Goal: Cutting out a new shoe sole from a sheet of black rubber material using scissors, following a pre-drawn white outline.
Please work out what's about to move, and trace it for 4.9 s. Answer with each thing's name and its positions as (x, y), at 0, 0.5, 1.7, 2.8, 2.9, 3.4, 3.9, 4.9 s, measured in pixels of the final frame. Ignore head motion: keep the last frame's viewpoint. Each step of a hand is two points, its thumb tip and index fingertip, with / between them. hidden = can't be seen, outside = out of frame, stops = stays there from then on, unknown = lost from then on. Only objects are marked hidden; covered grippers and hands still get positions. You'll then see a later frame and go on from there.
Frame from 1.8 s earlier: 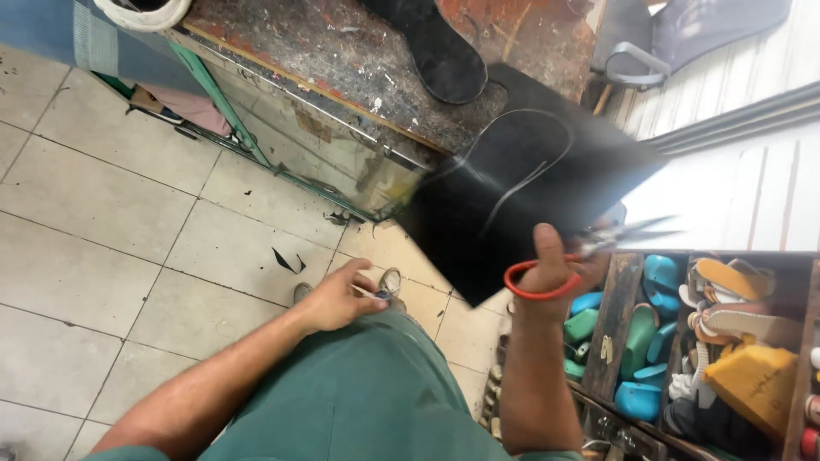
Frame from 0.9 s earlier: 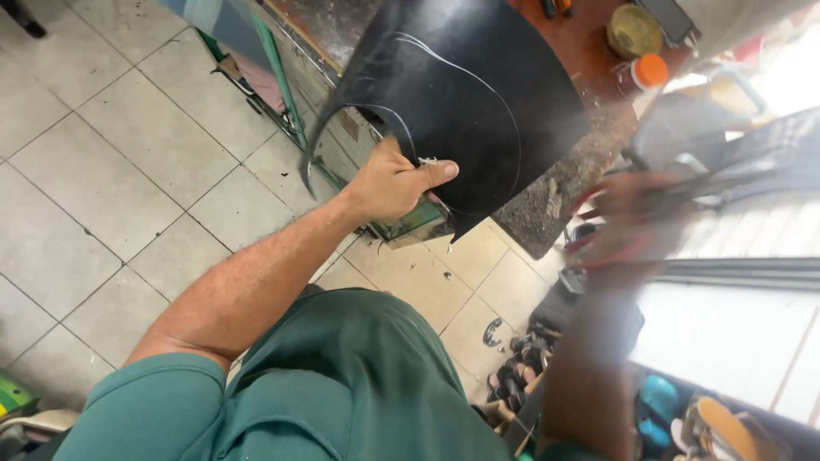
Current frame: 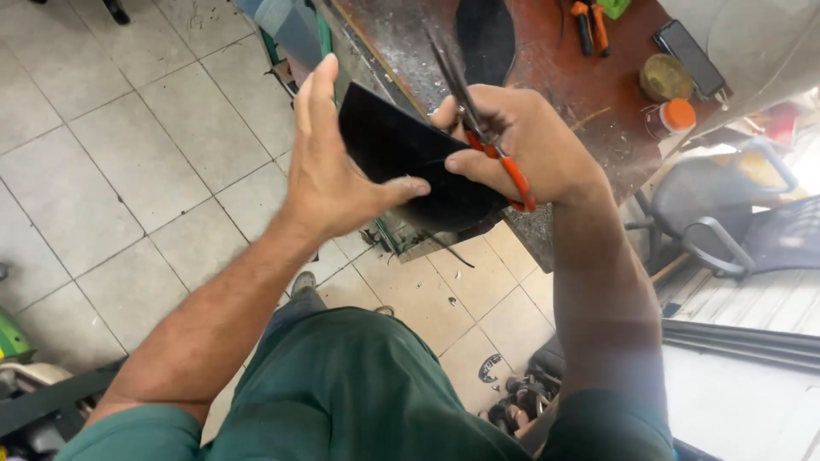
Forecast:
black rubber sheet with white outline: (416, 164) (430, 146) (506, 163) (541, 153) (541, 154) (545, 155) (551, 153) (536, 164)
orange-handled scissors: (477, 131) (502, 105) (577, 199) (609, 209) (614, 208) (603, 217) (578, 228) (584, 228)
left hand: (427, 184)/(324, 60) (459, 233)/(432, 101) (573, 99)/(532, 84) (614, 82)/(564, 82) (616, 87)/(565, 86) (617, 91)/(555, 89) (622, 88)/(571, 96) (600, 112)/(551, 119)
right hand: (439, 159)/(445, 145) (454, 138)/(466, 106) (561, 178)/(565, 198) (595, 198)/(579, 193) (597, 197)/(579, 192) (593, 193)/(578, 211) (551, 208)/(551, 208) (566, 208)/(560, 203)

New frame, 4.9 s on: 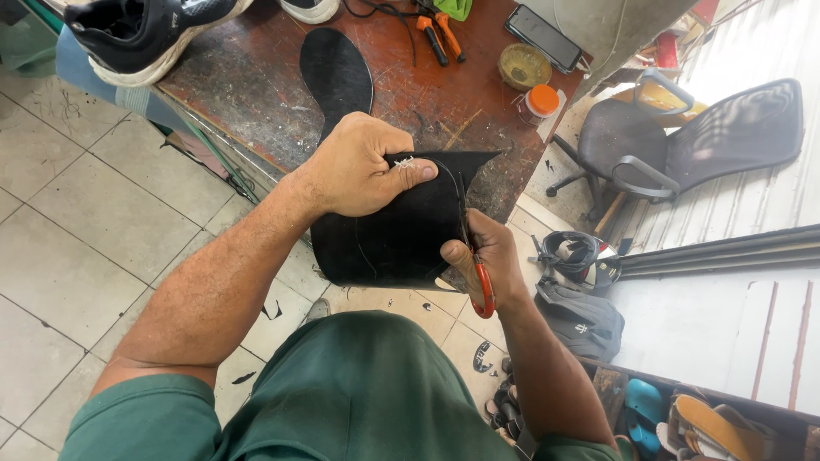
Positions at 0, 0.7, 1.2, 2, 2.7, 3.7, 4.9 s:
black rubber sheet with white outline: (395, 224) (386, 230) (385, 237) (370, 231) (365, 165) (336, 158) (222, 278)
orange-handled scissors: (473, 256) (472, 251) (470, 250) (463, 239) (447, 216) (418, 210) (344, 226)
left hand: (434, 161)/(395, 177) (433, 167)/(388, 183) (435, 176)/(390, 192) (436, 174)/(390, 178) (428, 299)/(414, 296) (327, 175)/(367, 178) (301, 276)/(325, 270)
right hand: (449, 244)/(446, 236) (443, 245)/(445, 240) (440, 244)/(445, 240) (431, 249)/(443, 243) (423, 206)/(426, 219) (401, 205)/(401, 220) (343, 238)/(330, 245)

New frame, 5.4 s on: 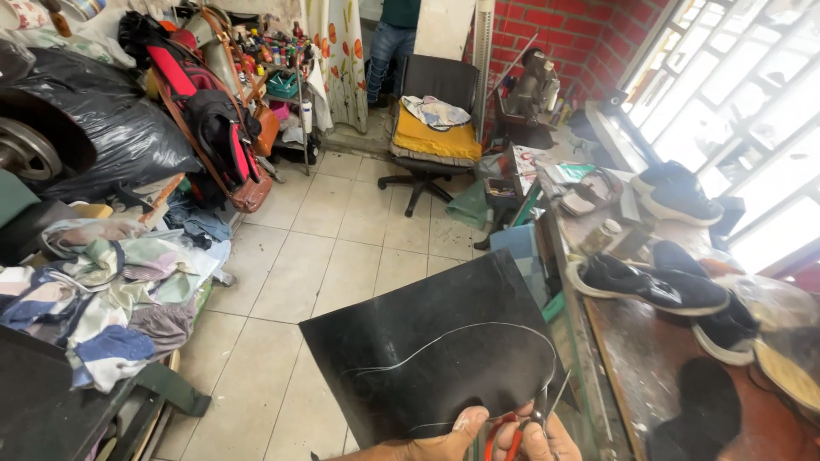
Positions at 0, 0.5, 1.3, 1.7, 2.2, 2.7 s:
black rubber sheet with white outline: (450, 368) (366, 319) (392, 315) (417, 329) (532, 346) (704, 435)
orange-handled scissors: (532, 420) (447, 364) (478, 364) (495, 388) outside outside
right hand: (532, 426)/(513, 406) (450, 365)/(434, 355) (476, 367)/(461, 363) (491, 381)/(479, 389) outside outside

